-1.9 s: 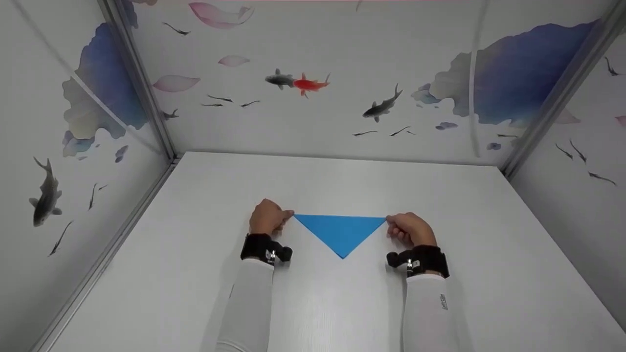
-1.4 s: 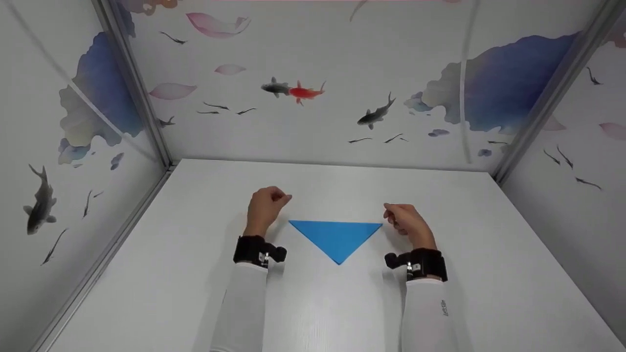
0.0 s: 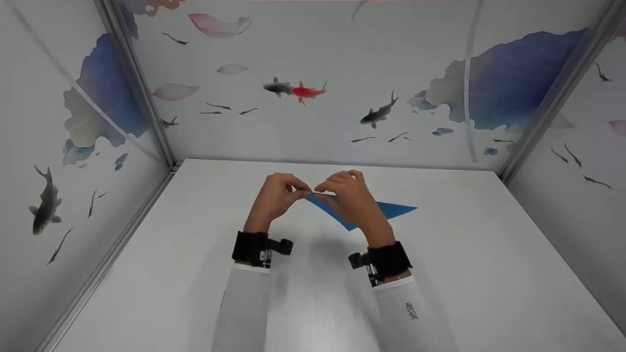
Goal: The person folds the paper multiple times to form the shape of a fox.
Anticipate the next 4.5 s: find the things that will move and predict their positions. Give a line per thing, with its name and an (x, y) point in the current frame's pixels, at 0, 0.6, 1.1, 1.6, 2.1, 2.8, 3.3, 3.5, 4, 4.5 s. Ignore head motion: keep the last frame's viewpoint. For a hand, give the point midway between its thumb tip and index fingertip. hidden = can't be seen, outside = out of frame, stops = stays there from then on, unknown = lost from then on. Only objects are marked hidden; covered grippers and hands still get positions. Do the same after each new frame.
blue origami paper: (379, 211) (378, 205) (382, 209) (382, 208) (382, 208) (335, 201) stops
left hand: (315, 193) (318, 188) (313, 187) (322, 188) (320, 189) (303, 186) (296, 185) stops
right hand: (322, 195) (323, 189) (327, 189) (327, 191) (327, 190) (350, 186) (380, 186) (382, 187) (386, 191) (389, 191)

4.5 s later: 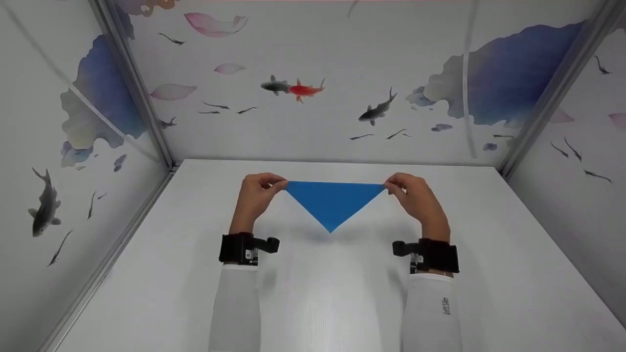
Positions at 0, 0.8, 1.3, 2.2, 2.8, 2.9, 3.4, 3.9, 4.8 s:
blue origami paper: (333, 200) (335, 208) (339, 229) (339, 236) stops
left hand: (293, 184) (292, 186) (297, 211) (298, 220) (297, 220) (297, 220) (296, 218) (283, 206) (337, 232)
right hand: (388, 189) (392, 194) (389, 212) (385, 222) (385, 222) (385, 222) (386, 216) (393, 208) (363, 225)

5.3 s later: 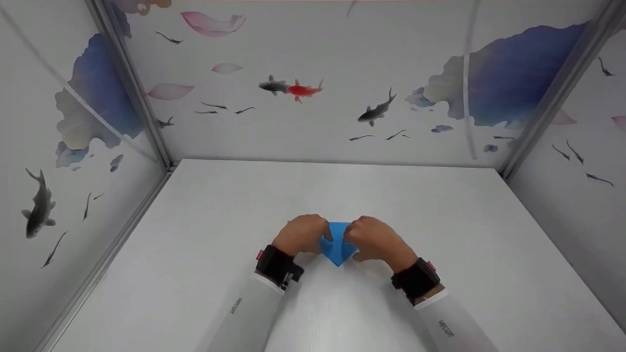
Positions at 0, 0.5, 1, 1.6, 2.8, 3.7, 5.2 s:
left hand: (328, 244) (329, 248) (330, 245) (329, 234) (327, 227) (326, 229) (324, 233)
right hand: (352, 250) (352, 248) (352, 248) (353, 240) (354, 227) stops

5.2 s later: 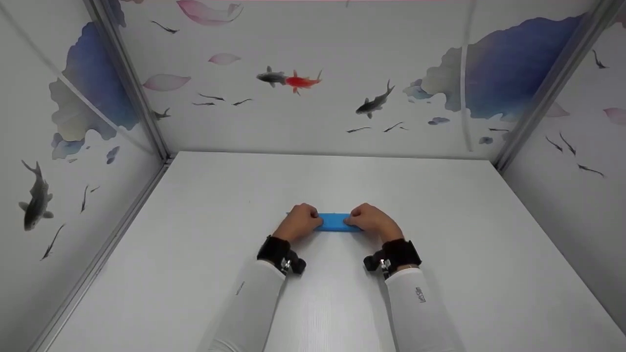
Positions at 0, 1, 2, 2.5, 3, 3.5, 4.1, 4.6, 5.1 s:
left hand: (324, 224) (327, 222) (335, 224) (336, 226) (336, 226) (337, 226) (336, 222) (337, 216) (337, 217)
right hand: (353, 219) (351, 222) (350, 224) (349, 223) (346, 226) (346, 231) stops

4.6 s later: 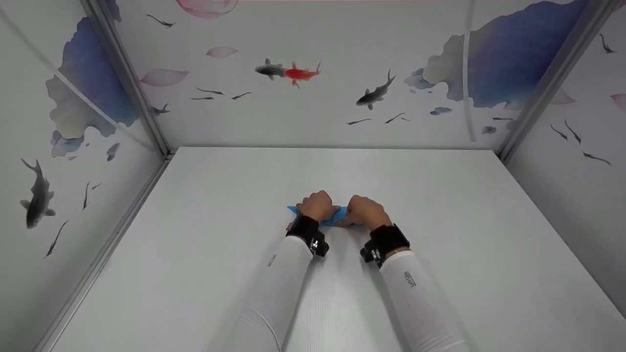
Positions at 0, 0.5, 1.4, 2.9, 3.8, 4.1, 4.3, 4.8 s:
left hand: (338, 209) (339, 210) (340, 209) (339, 209) (333, 214) (337, 219) (337, 221) (335, 225)
right hand: (349, 226) (352, 227) (365, 226) (352, 217) stops

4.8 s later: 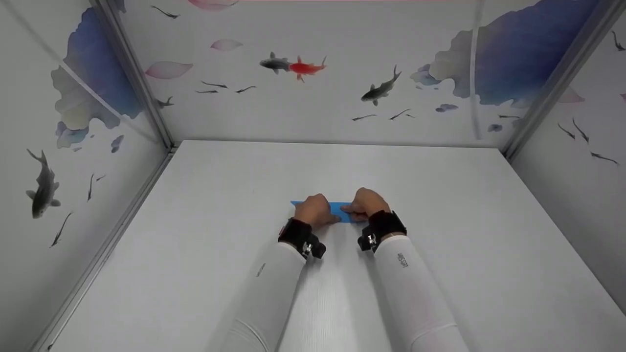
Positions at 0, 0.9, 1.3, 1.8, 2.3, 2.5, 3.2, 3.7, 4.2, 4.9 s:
left hand: (337, 221) (315, 219) (312, 220) (331, 215) (331, 217) (325, 218) stops
right hand: (353, 213) (353, 213) (354, 214) (353, 214) (353, 215) (353, 214) (353, 214) (350, 215) (340, 223) (373, 223)

